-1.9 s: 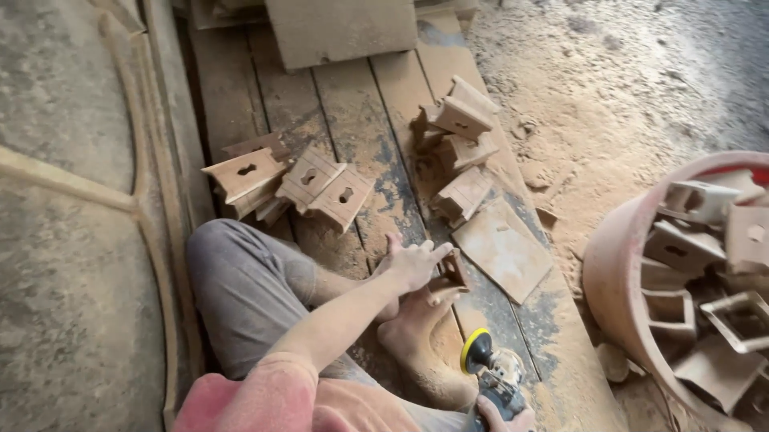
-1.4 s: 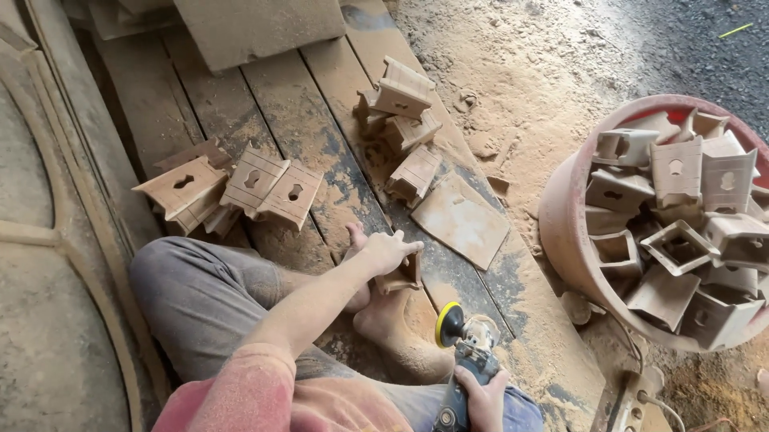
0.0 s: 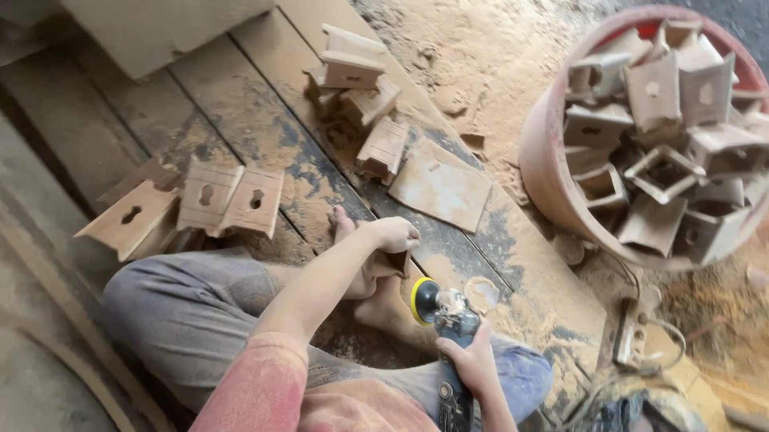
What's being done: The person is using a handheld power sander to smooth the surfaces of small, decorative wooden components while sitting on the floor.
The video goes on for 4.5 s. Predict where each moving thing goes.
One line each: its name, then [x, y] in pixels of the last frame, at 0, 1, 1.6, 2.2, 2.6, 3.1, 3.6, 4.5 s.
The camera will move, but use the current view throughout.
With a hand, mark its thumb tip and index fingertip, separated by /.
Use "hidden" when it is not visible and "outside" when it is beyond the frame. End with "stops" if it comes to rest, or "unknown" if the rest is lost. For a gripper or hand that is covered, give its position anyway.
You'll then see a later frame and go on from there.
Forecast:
angle grinder sander with yellow pad: [454, 324] [438, 305] [448, 304] [434, 305] [437, 307] [436, 306] [449, 307] [440, 303]
right hand: [439, 340]/[475, 317] [421, 322]/[455, 304] [432, 318]/[464, 304] [419, 324]/[452, 304] [423, 322]/[454, 306] [419, 324]/[449, 311] [431, 320]/[463, 309] [424, 317]/[454, 307]

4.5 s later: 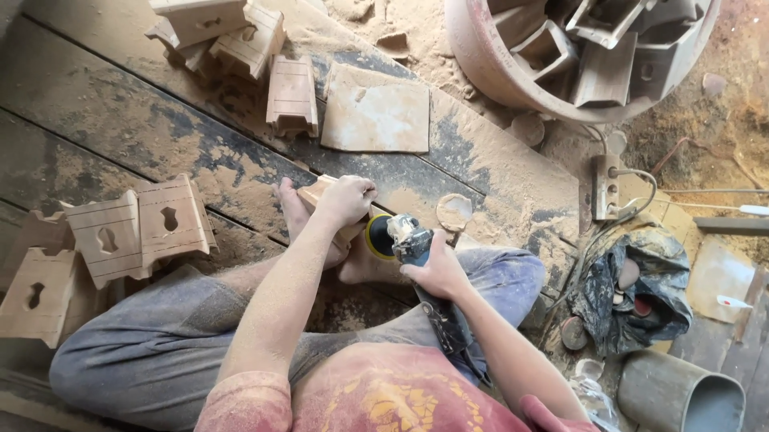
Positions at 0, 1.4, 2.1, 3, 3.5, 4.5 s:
angle grinder sander with yellow pad: [415, 248] [404, 263] [405, 264] [407, 261] [405, 261] [464, 252]
hollow carved wooden box: [336, 210] [333, 202] [335, 201] [334, 201] [334, 200] [347, 195]
left hand: [374, 193]/[375, 192] [370, 182]/[372, 188] [368, 181]/[371, 186] [369, 183]/[373, 187] [370, 182]/[374, 187] [323, 185]/[332, 177]
right hand: [403, 270]/[430, 245] [396, 291]/[420, 258] [394, 290]/[420, 258] [397, 288]/[422, 257] [398, 286]/[422, 257] [440, 274]/[468, 245]

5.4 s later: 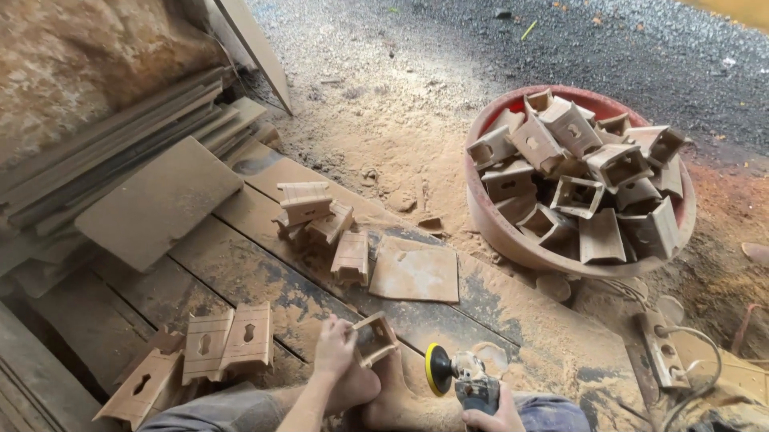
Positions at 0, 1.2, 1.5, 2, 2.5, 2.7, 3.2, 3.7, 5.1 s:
angle grinder sander with yellow pad: [475, 386] [452, 379] [439, 374] [435, 373] [442, 371] [436, 376] [441, 374] [440, 376] [445, 395]
left hand: [356, 333]/[354, 333] [399, 321]/[400, 323] [401, 321]/[400, 325] [401, 320]/[402, 325] [401, 319]/[403, 325] [403, 319]/[405, 324] [404, 323]/[405, 330] [405, 326]/[405, 332] [403, 313]/[402, 321]
right hand: [463, 410]/[483, 384] [439, 402]/[467, 375] [426, 398]/[453, 367] [425, 396]/[451, 365] [429, 394]/[456, 368] [424, 397]/[451, 370] [430, 394]/[457, 369] [431, 396]/[456, 371] [436, 417]/[465, 383]

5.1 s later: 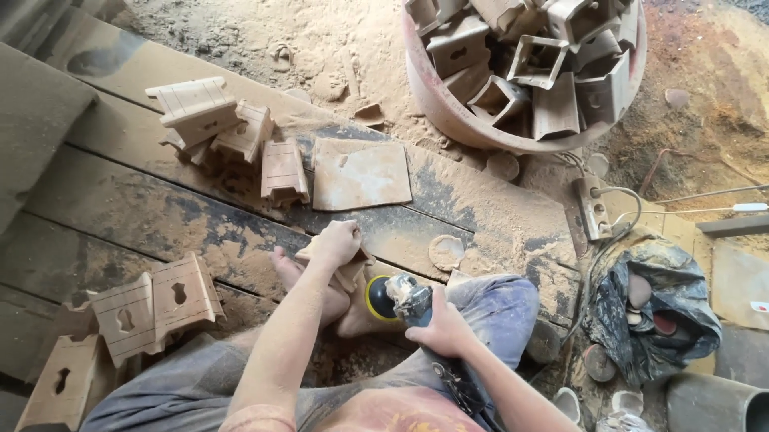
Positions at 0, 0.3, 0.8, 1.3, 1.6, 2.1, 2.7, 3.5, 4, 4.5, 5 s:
angle grinder sander with yellow pad: [415, 307] [413, 302] [390, 305] [392, 302] [396, 302] [394, 302] [394, 303] [393, 304] [393, 301] [424, 295] [464, 305]
left hand: [357, 232]/[357, 239] [357, 228]/[360, 232] [362, 229]/[363, 231] [363, 229]/[364, 233] [361, 229]/[363, 232] [361, 229]/[364, 233] [361, 230]/[362, 233] [362, 232]/[361, 235] [363, 232]/[362, 234] [356, 237]/[354, 237] [310, 256]/[310, 249]
right hand: [409, 333]/[432, 291] [409, 331]/[428, 289] [384, 333]/[404, 293] [386, 332]/[407, 291] [392, 333]/[412, 293] [388, 330]/[409, 295] [387, 329]/[410, 297] [386, 330]/[408, 297] [385, 327]/[407, 296] [411, 318]/[433, 282] [458, 313]/[461, 292]

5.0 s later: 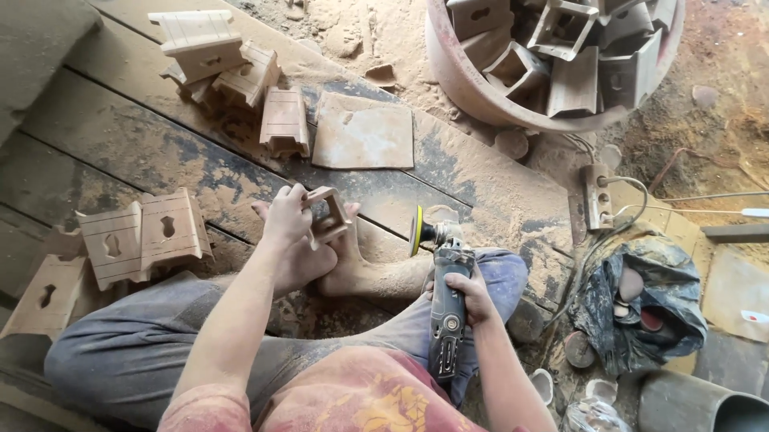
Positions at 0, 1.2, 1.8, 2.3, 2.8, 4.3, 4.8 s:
angle grinder sander with yellow pad: [451, 270] [395, 250] [393, 250] [392, 249] [393, 252] [404, 240] [447, 258]
hollow carved wooden box: [324, 215] [327, 221] [327, 221] [329, 223] [329, 222] [339, 213] [341, 214]
left hand: [303, 208]/[303, 201] [353, 197]/[350, 204] [357, 198]/[353, 204] [355, 200]/[352, 205] [358, 201]/[354, 205] [350, 222]/[365, 198] unknown
right hand: [443, 276]/[450, 257] [383, 272]/[409, 242] [381, 272]/[408, 245] [381, 272]/[408, 245] [380, 274]/[410, 249] [392, 258]/[418, 235] [433, 268]/[465, 255]

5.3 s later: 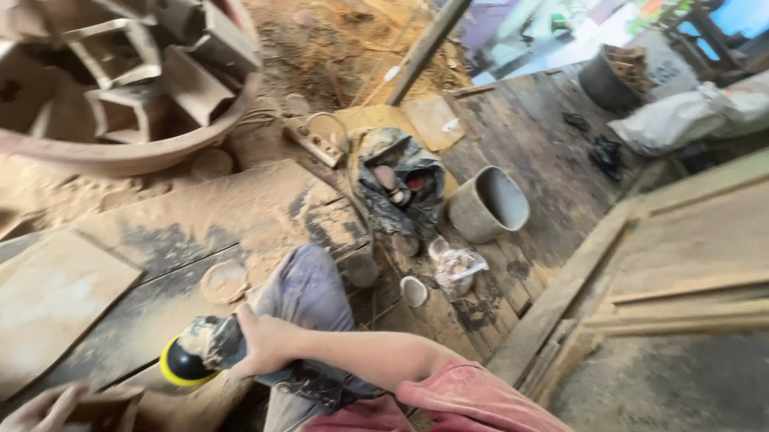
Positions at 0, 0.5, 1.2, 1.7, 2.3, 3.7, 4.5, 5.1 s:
angle grinder sander with yellow pad: [228, 348] [240, 351] [208, 372] [191, 387] [201, 373] [192, 392] [210, 366] [224, 354]
hollow carved wooden box: [102, 412] [109, 413] [100, 415] [99, 412] [97, 418] [96, 421] [102, 418] outside
left hand: [77, 405]/[95, 396] [97, 361]/[98, 362] [87, 363]/[96, 365] [88, 358]/[97, 362] [92, 359]/[99, 364] [96, 362]/[105, 365] [106, 373]/[101, 369] outside
right hand: [230, 377]/[243, 317] [244, 381]/[249, 330] [217, 401]/[213, 350] [202, 419]/[207, 365] [211, 407]/[216, 352] [200, 424]/[208, 368] [215, 402]/[224, 346] [226, 387]/[241, 335]

